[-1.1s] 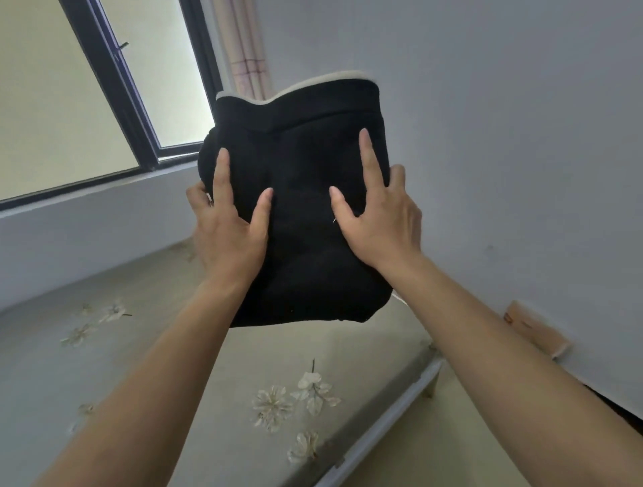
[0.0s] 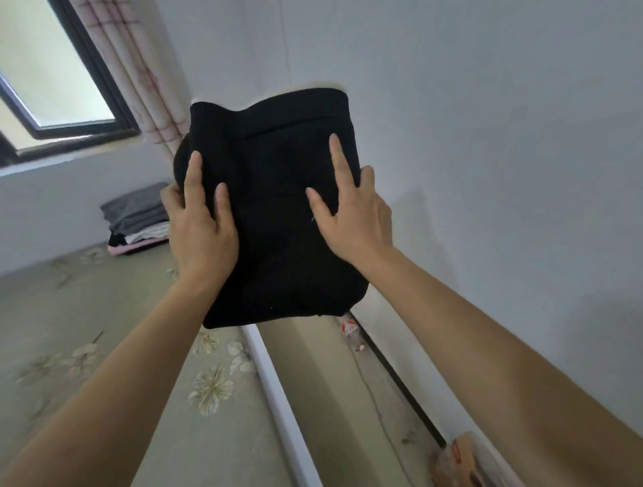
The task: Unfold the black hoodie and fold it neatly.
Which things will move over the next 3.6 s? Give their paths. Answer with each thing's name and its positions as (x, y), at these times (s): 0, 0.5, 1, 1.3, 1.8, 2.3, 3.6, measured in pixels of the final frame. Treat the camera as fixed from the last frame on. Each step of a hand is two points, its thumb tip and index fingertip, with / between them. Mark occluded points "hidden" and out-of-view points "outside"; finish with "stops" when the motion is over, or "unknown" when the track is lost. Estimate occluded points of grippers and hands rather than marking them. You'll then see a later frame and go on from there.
folded black hoodie: (274, 209) (239, 144) (190, 122) (142, 120) (98, 158) (136, 196) (141, 195)
left hand: (221, 187)/(190, 155) (207, 136)/(174, 118) (170, 114)/(141, 100) (117, 115)/(92, 103) (75, 161)/(52, 161) (134, 203)/(119, 213) (126, 191)/(116, 193)
right hand: (309, 187)/(338, 134) (257, 125)/(265, 88) (199, 108)/(201, 81) (145, 107)/(141, 83) (94, 149)/(78, 132) (128, 189)/(110, 183) (148, 193)/(137, 188)

